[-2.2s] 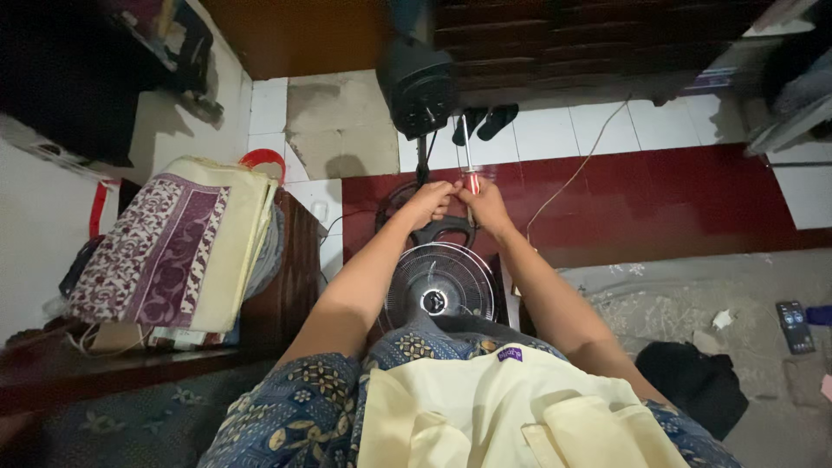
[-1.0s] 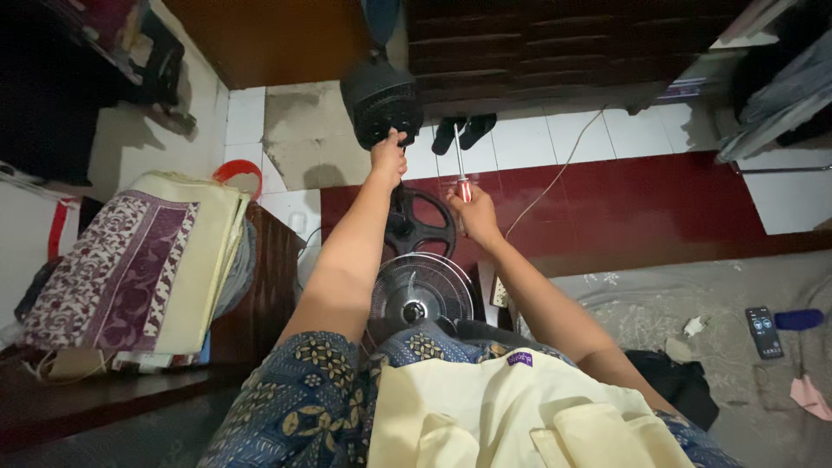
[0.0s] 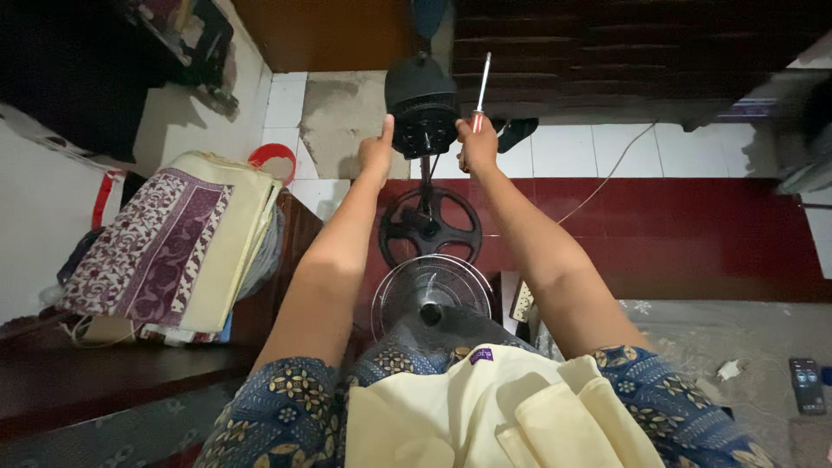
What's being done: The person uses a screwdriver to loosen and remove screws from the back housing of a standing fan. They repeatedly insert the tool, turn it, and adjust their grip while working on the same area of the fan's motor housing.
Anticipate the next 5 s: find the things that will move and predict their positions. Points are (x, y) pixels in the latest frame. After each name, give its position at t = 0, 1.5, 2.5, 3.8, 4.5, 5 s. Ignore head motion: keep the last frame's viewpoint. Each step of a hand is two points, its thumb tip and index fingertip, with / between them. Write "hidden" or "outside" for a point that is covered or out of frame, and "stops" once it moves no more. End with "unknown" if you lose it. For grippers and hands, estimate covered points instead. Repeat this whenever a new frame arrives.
red-handled screwdriver: (480, 107) (450, 159) (466, 133) (460, 150) (471, 150) (448, 122)
black standing fan with bare motor head: (421, 107) (401, 107) (404, 108) (405, 108) (407, 105) (412, 106)
left hand: (391, 118)/(391, 149) (420, 137)/(411, 140) (417, 143)/(407, 141) (417, 144)/(390, 138) (418, 142)/(389, 137) (390, 131)/(383, 135)
right hand: (458, 120)/(464, 121) (449, 175)/(457, 172) (474, 138)/(486, 136) (465, 163)/(473, 161) (471, 167)/(483, 165) (428, 131)/(432, 134)

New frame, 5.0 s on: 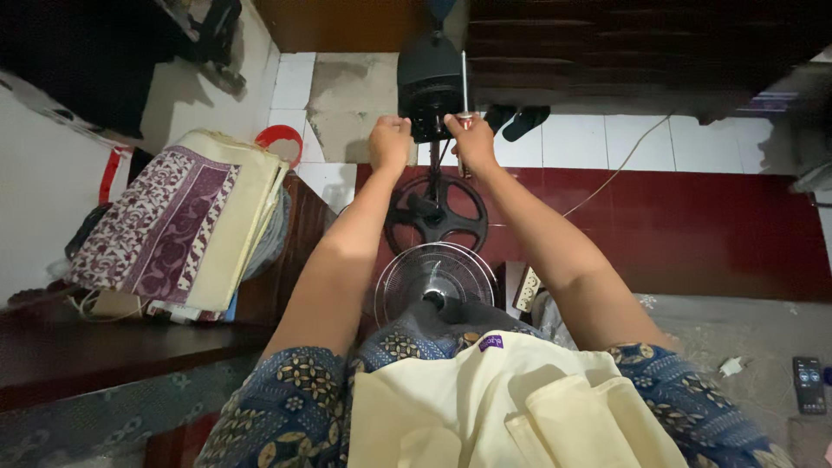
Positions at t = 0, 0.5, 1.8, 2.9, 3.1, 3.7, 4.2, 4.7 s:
red-handled screwdriver: (465, 109) (499, 103) (491, 84) (494, 83) (493, 83) (498, 97) (476, 127) (478, 123)
left hand: (407, 116)/(399, 120) (416, 101)/(404, 93) (418, 99)/(410, 94) (417, 96)/(406, 108) (415, 95)/(404, 108) (413, 93)/(405, 104) (422, 94)/(408, 99) (439, 86)/(415, 88)
right hand: (445, 117)/(449, 122) (479, 112)/(493, 98) (477, 107)/(489, 90) (475, 104)/(489, 90) (477, 106)/(491, 94) (477, 108)/(486, 107) (453, 132)/(453, 134) (454, 132)/(452, 135)

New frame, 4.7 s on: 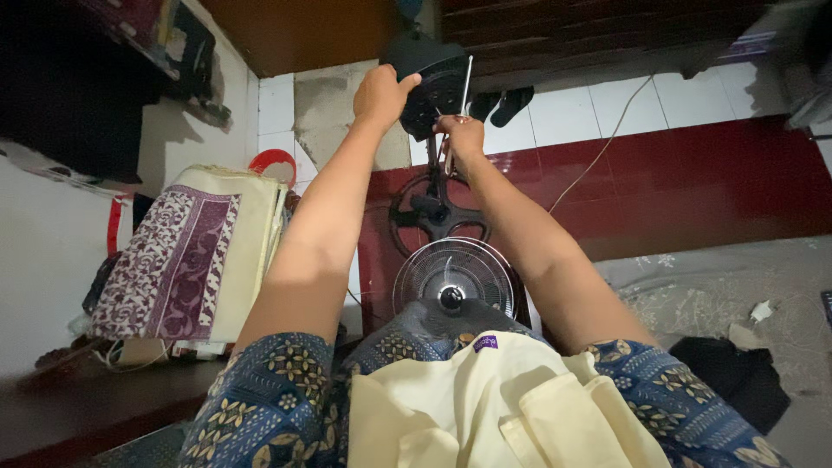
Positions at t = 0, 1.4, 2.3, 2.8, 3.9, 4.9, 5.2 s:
red-handled screwdriver: (463, 108) (464, 111) (468, 106) (465, 93) (493, 47) (502, 57) (501, 61)
black standing fan with bare motor head: (428, 83) (431, 81) (430, 75) (426, 71) (431, 66) (442, 68) (442, 66)
left hand: (418, 77)/(395, 84) (423, 82)/(397, 92) (410, 74)/(403, 82) (399, 68)/(392, 78) (398, 14)/(390, 44) (442, 13)/(414, 33) (448, 12)/(416, 26)
right hand: (441, 121)/(439, 124) (441, 120)/(439, 125) (449, 112)/(449, 118) (446, 105)/(445, 106) (470, 44)/(482, 31) (477, 61)/(485, 60) (478, 63)/(487, 62)

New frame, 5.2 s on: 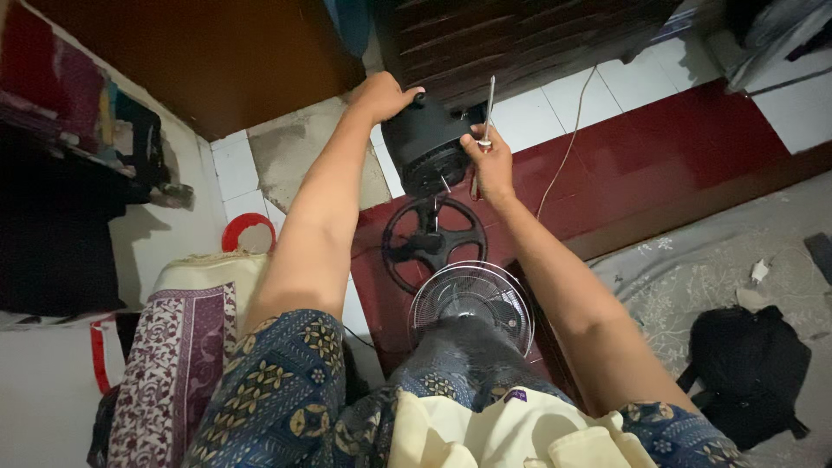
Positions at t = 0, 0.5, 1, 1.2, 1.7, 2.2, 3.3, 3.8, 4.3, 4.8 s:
red-handled screwdriver: (486, 130) (493, 126) (489, 123) (490, 127) (489, 126) (482, 111) (478, 171) (473, 163) (477, 162) (468, 227)
black standing fan with bare motor head: (428, 143) (432, 137) (430, 136) (430, 138) (427, 139) (430, 137) (424, 145) (440, 148) (439, 147) (373, 166)
left hand: (421, 92)/(392, 108) (397, 91)/(374, 110) (385, 89)/(379, 120) (392, 89)/(380, 122) (408, 78)/(393, 94) (417, 82)/(403, 92) (421, 142)/(399, 134) (434, 144)/(408, 130) (440, 141)/(412, 128) (374, 192)/(375, 199)
right hand: (465, 138)/(471, 132) (473, 134)/(477, 128) (470, 126)/(473, 125) (471, 126)/(474, 121) (465, 126)/(472, 109) (457, 120)/(466, 110) (459, 177)/(466, 180) (456, 173)/(454, 169) (457, 165)/(456, 171) (460, 227)/(455, 235)

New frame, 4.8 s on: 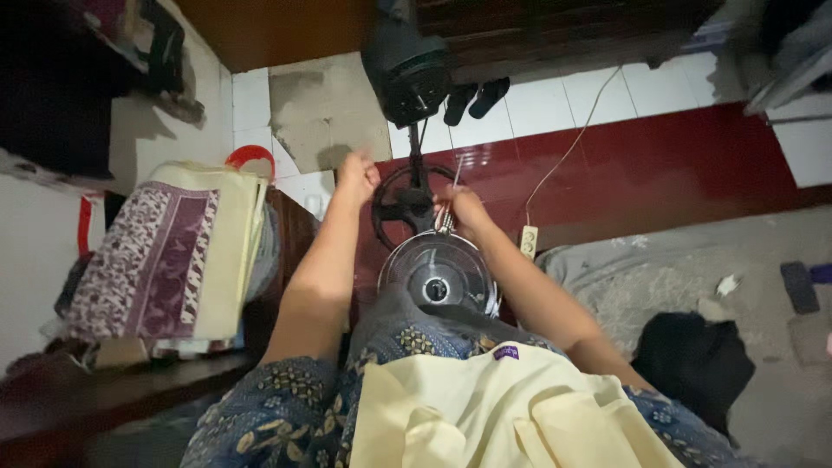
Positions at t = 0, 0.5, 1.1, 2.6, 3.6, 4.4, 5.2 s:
red-handled screwdriver: (452, 192) (423, 190) (429, 184) (432, 151) (411, 187) (411, 177) (412, 178)
small metal screw: hidden hidden (386, 162) (414, 167) (384, 148) (382, 140) (384, 141)
left hand: (366, 147)/(367, 155) (388, 171)/(391, 158) (380, 149)/(391, 143) (412, 165)/(414, 174) (379, 146)/(386, 152) stops
right hand: (444, 192)/(439, 199) (417, 197)/(416, 199) (417, 192)/(420, 188) (417, 167)/(421, 168) (410, 199)/(411, 189) (414, 193)/(413, 176) (416, 192)/(409, 177)

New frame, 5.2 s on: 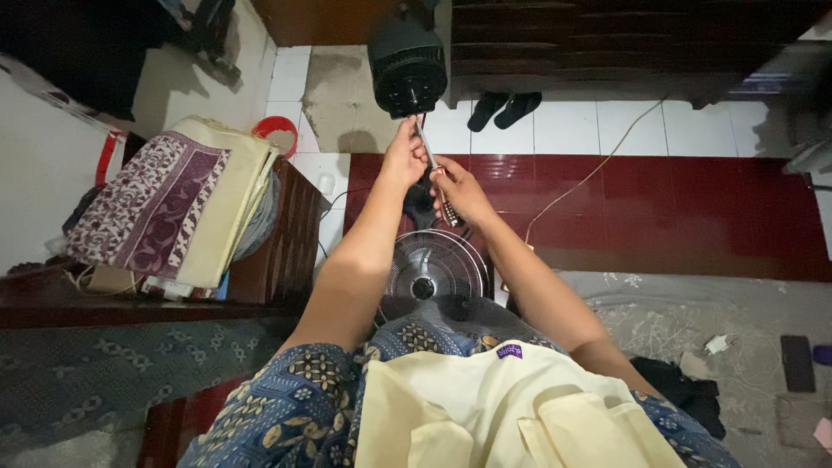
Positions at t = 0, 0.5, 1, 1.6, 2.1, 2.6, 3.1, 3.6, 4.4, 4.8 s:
red-handled screwdriver: (433, 161) (434, 151) (433, 140) stops
left hand: (412, 118)/(418, 126) (417, 103)/(424, 107) (415, 91)/(422, 96) (415, 92)/(420, 96) (417, 90)/(417, 102) (417, 93)/(420, 100) (417, 91)/(421, 97) (416, 91)/(418, 99) (415, 88)/(423, 92) (412, 95)/(419, 99)
right hand: (434, 176)/(430, 160) (429, 167)/(445, 160) (428, 153)/(437, 152) stops

